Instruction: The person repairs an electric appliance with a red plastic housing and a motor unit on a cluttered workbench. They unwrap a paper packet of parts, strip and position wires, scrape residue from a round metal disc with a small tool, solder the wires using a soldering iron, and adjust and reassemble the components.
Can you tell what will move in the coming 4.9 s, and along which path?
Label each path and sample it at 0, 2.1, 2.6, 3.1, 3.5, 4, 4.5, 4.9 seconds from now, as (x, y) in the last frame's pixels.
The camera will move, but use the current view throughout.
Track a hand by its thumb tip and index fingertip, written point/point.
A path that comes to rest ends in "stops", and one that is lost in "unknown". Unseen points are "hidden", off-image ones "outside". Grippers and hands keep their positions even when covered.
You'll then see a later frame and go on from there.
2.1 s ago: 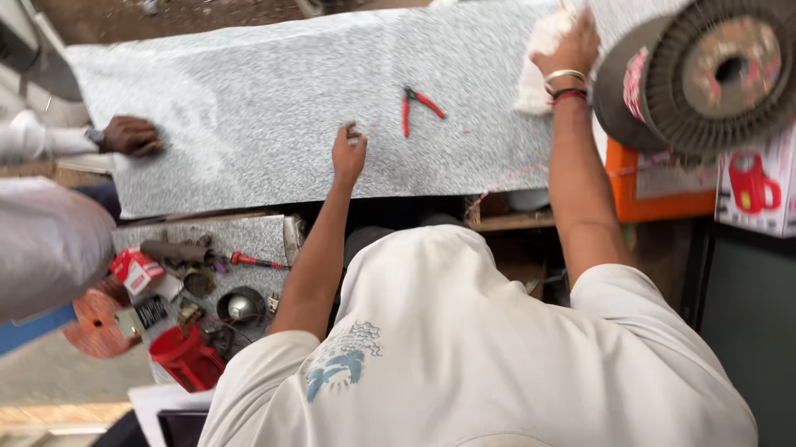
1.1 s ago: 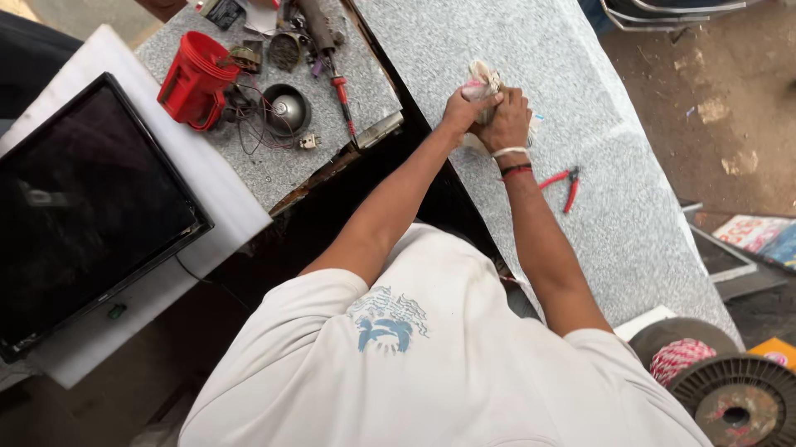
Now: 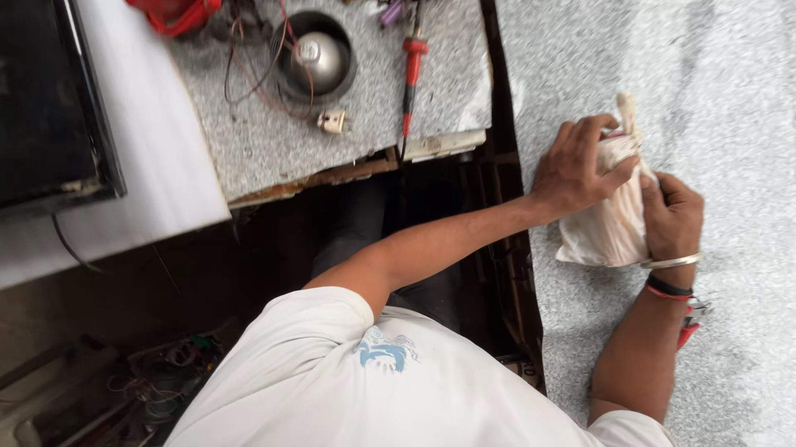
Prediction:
knotted plastic bag packet: (607, 205) (651, 234) stops
red plastic housing: (174, 12) hidden hidden (292, 56) (284, 53) (265, 28) (252, 26) (264, 20)
black and silver reflector bowl: (315, 56) (315, 56) (333, 99) (321, 110) (344, 104) stops

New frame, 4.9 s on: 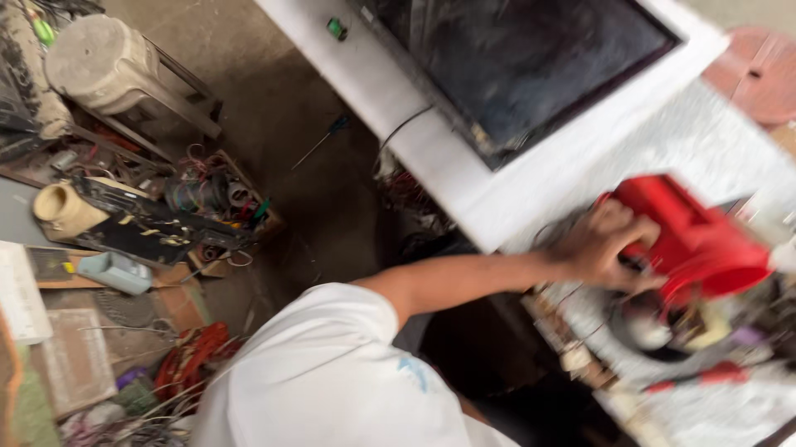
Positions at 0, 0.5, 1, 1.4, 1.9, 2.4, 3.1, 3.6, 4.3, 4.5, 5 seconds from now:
red plastic housing: (687, 236) (728, 218) (686, 257) (655, 267) (669, 250) (725, 244) (699, 241) (685, 256) stops
small transformer with wires: (706, 323) (706, 323) (706, 323) (706, 323) (706, 323) (678, 305) (625, 300) (631, 300) (627, 303) (631, 302) (646, 304)
black and silver reflector bowl: (653, 327) (653, 327) (653, 327) (653, 327) (653, 327) (657, 329) (636, 317) (641, 321) (644, 323) (647, 323) (636, 323)
green wire: hidden hidden hidden hidden (677, 277) (677, 277) (677, 277) (633, 283) (581, 255) (572, 249) (572, 269)
left hand: (656, 286)/(649, 241) (641, 290)/(631, 251) (642, 256)/(634, 233) (633, 212)/(617, 203) (616, 186)/(605, 188) (639, 286)/(644, 210) (621, 236)/(624, 200) (617, 293)/(645, 267) (578, 245)/(583, 239) (562, 228)/(566, 230) (555, 245)/(555, 245)
right hand: (405, 343)/(413, 335) (410, 342)/(417, 337) (451, 323)/(453, 317) (642, 380)/(690, 383) (620, 359)/(645, 354) (629, 312)/(711, 306) (577, 299)/(688, 323) (580, 298)/(698, 321) (573, 309)/(690, 329) (577, 309)/(701, 328) (607, 312)/(704, 321)

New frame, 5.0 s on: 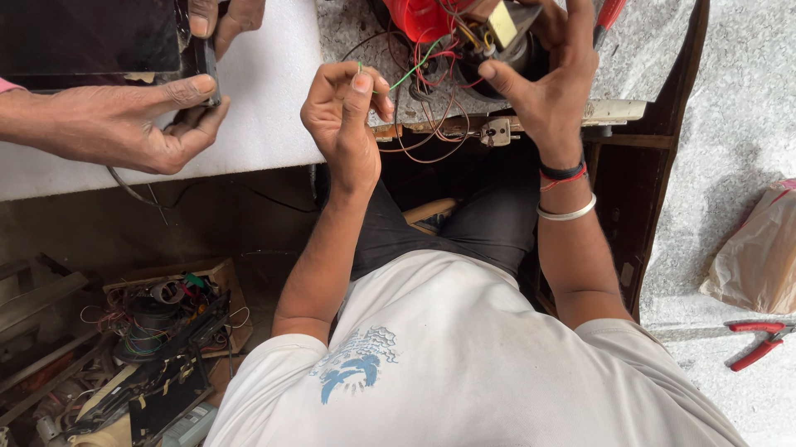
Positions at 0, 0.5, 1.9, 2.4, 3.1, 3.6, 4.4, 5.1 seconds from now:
small transformer with wires: (495, 25) (503, 14) (502, 15) (502, 17) (504, 10) outside (489, 3) outside
green wire: (405, 76) (404, 73) (385, 20) (373, 19) (357, 17) (478, 35) (477, 19) (478, 21)
left hand: (364, 79)/(366, 76) (360, 59)/(367, 56) (411, 19)/(423, 6) outside (398, 17)/(400, 8) (486, 40)/(486, 8) (495, 24)/(494, 9) (496, 14)/outside
right hand: (474, 73)/outside (501, 43)/outside (485, 40)/outside (504, 30)/outside (483, 53)/outside (496, 35)/outside (495, 28)/outside (497, 14)/(519, 10)

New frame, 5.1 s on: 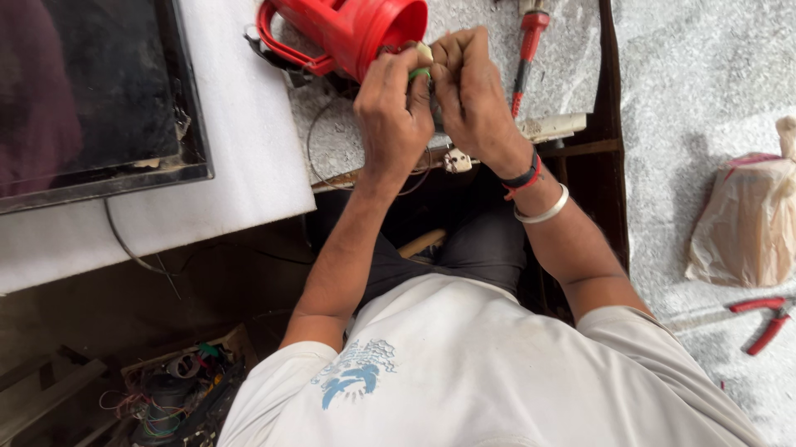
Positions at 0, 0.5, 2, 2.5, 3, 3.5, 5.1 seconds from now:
green wire: (419, 73) (418, 77) hidden hidden (372, 93) stops
white plug with cord: (458, 160) (458, 160) (407, 150) (423, 153) (420, 172) hidden (422, 175)
wooden drawer of parts: hidden hidden (449, 179) (454, 203) (458, 215) stops
clear-handled tester screwdriver: hidden hidden (459, 213) (459, 213) (462, 187) (506, 209) (697, 175)
left hand: (432, 66)/(422, 54) (422, 73)/(415, 55) (397, 155)/(395, 138) (416, 160)/(411, 140) (435, 192)/(427, 174) (423, 145)/(422, 132) unknown
right hand: (435, 65)/(451, 60) (427, 73)/(430, 44) (478, 193)/(463, 201) (485, 236)/(479, 245) (457, 207)/(475, 208) (499, 206)/(496, 183) (624, 143)/(610, 140)

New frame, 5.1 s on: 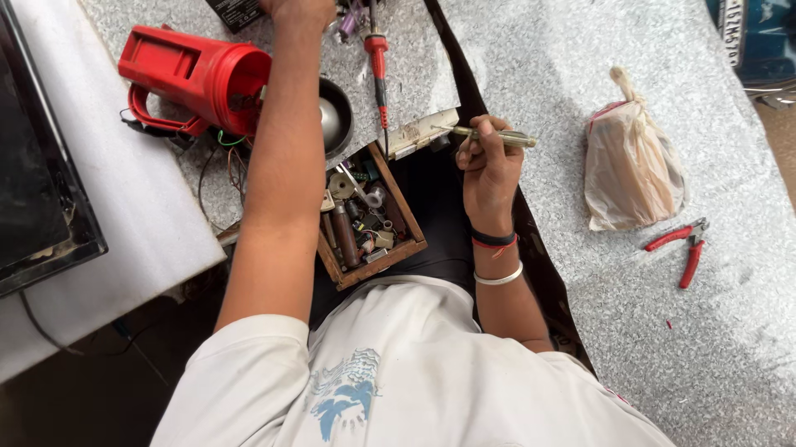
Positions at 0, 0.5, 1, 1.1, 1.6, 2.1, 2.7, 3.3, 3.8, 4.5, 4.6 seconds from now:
clear-handled tester screwdriver: (495, 135) (487, 142) (464, 133) (444, 137) (345, 156) (306, 164) (304, 170) (225, 214) (201, 358) (168, 433) (174, 437)
round metal tin with residue: hidden hidden (383, 42) (389, 92) (349, 147) (344, 149) (343, 148) (265, 194) (207, 314) (196, 354) (198, 354)
right hand: (488, 125)/(478, 125) (493, 122)/(483, 119) (493, 109)/(487, 92) (475, 111)/(473, 92) (400, 143)/(414, 124) (385, 152)/(399, 134) (373, 160)/(382, 150) (301, 177)/(299, 153) (247, 284)/(238, 268) (229, 327)/(218, 314) (232, 330)/(219, 316)

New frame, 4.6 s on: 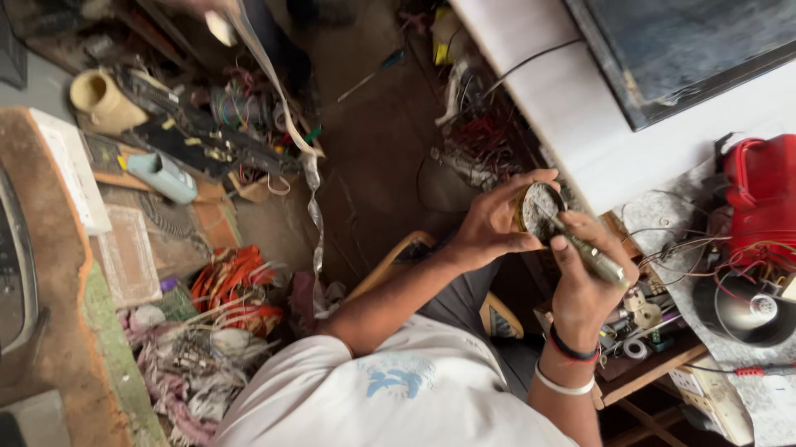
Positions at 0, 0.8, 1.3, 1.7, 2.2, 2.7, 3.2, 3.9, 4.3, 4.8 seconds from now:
clear-handled tester screwdriver: (587, 251) (627, 276) (638, 282) (663, 286) (667, 288) (666, 295) (664, 297) (660, 291) (641, 258) (627, 245)
round metal tin with residue: (541, 211) (581, 233) (597, 241) (617, 241) (610, 237) (612, 243) (612, 244) (608, 241) (579, 212) (566, 203)
left hand: (536, 244)/(550, 175) (566, 247)/(592, 188) (582, 253)/(614, 200) (605, 247)/(637, 201) (597, 238)/(627, 195) (599, 244)/(630, 203) (599, 245)/(630, 204) (594, 242)/(625, 199) (565, 215)/(593, 168) (552, 203)/(580, 159)
right hand: (555, 238)/(572, 228) (592, 253)/(607, 242) (607, 262)/(623, 249) (640, 271)/(657, 259) (650, 274)/(664, 262) (648, 283)/(662, 272) (648, 285)/(661, 274) (643, 279)/(655, 269) (620, 244)/(632, 232) (608, 233)/(617, 220)

